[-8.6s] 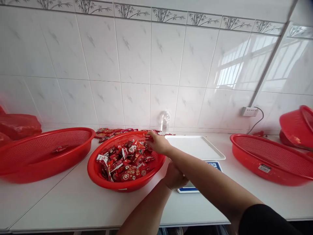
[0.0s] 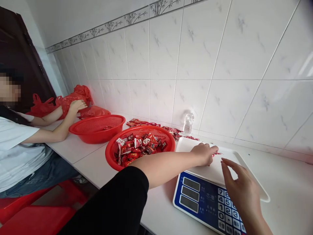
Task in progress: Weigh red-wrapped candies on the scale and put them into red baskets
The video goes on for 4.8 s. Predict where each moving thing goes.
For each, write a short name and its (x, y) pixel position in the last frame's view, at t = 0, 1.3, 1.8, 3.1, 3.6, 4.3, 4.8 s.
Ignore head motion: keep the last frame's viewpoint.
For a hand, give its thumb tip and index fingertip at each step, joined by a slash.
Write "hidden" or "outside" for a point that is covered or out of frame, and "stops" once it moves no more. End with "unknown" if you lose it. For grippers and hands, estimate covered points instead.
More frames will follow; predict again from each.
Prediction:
red and white wrapped candies: (214, 153) (253, 174) outside hidden hidden hidden hidden
small red candy packet: hidden (201, 149) (204, 153) (192, 148) (253, 147) hidden hidden
red flower-patterned candy packet: hidden (205, 155) (205, 159) (192, 148) (253, 147) hidden hidden
left hand: (212, 159)/(216, 152) (258, 186)/(268, 167) (207, 160)/(203, 140) (177, 171)/(180, 172) (178, 170)/(181, 170) (178, 173)/(181, 175) (183, 195)/(190, 195)
right hand: (222, 166)/(221, 161) (277, 162)/(258, 154) outside (189, 152)/(194, 145) (246, 148)/(248, 143) outside (200, 194)/(195, 189)

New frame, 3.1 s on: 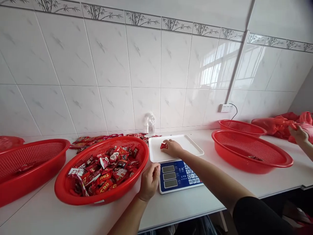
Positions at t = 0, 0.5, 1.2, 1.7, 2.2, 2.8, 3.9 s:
small red candy packet: (164, 146) (195, 130) hidden hidden hidden hidden hidden
red flower-patterned candy packet: (164, 146) (195, 130) hidden hidden hidden hidden hidden
left hand: (159, 168)/(162, 168) (160, 167)/(162, 167) (160, 169)/(163, 170) (172, 179)/(176, 175) (134, 184)/(142, 171) (136, 170)/(141, 170) (135, 179)/(142, 169)
right hand: (162, 150)/(164, 143) (192, 132)/(192, 129) (223, 138)/(224, 135) (179, 174)/(176, 171) (170, 193)/(163, 192) (176, 177)/(172, 175) (174, 173)/(170, 171)

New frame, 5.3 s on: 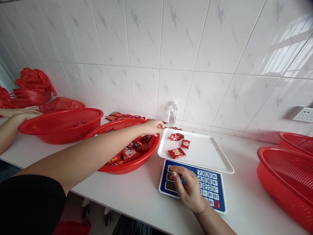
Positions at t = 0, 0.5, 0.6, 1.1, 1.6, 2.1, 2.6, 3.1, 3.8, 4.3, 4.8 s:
red candy packet with gold label: (177, 153) (177, 153) (177, 153) (177, 153) (177, 153) (186, 153) (190, 151) (193, 153) (193, 151) (176, 137) (191, 149)
small square red candy packet: (185, 144) (185, 144) (185, 144) (185, 144) (185, 144) (188, 143) (191, 144) (194, 146) (194, 147) (182, 152) (186, 158)
dark red patterned candy packet: (176, 137) (176, 137) (176, 137) (176, 137) (176, 137) (184, 137) hidden hidden hidden (178, 131) (192, 148)
red candy packet with white stripe: (164, 125) (170, 147) (170, 147) (170, 147) (170, 147) hidden hidden hidden hidden (177, 132) (167, 129)

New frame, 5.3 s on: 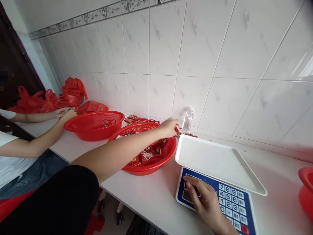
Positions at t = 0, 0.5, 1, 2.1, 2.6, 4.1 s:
red candy packet with gold label: (177, 130) (114, 114) hidden hidden hidden hidden
small square red candy packet: (177, 130) (114, 114) hidden hidden hidden hidden
dark red patterned candy packet: (177, 130) (114, 114) hidden hidden hidden hidden
red candy packet with white stripe: (177, 130) (114, 114) hidden hidden hidden hidden
left hand: (174, 134)/(178, 131) (114, 121)/(116, 119) (125, 119)/(126, 116) (162, 157)/(162, 153) (163, 155)/(164, 141) (157, 161)/(165, 152)

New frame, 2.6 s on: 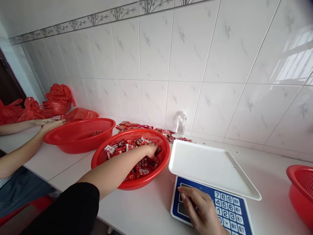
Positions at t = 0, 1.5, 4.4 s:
left hand: (158, 164)/(158, 149) (152, 172)/(160, 160) (148, 174)/(149, 168)
right hand: (185, 197)/(178, 193) (201, 195)/(212, 179) (180, 212)/(180, 194)

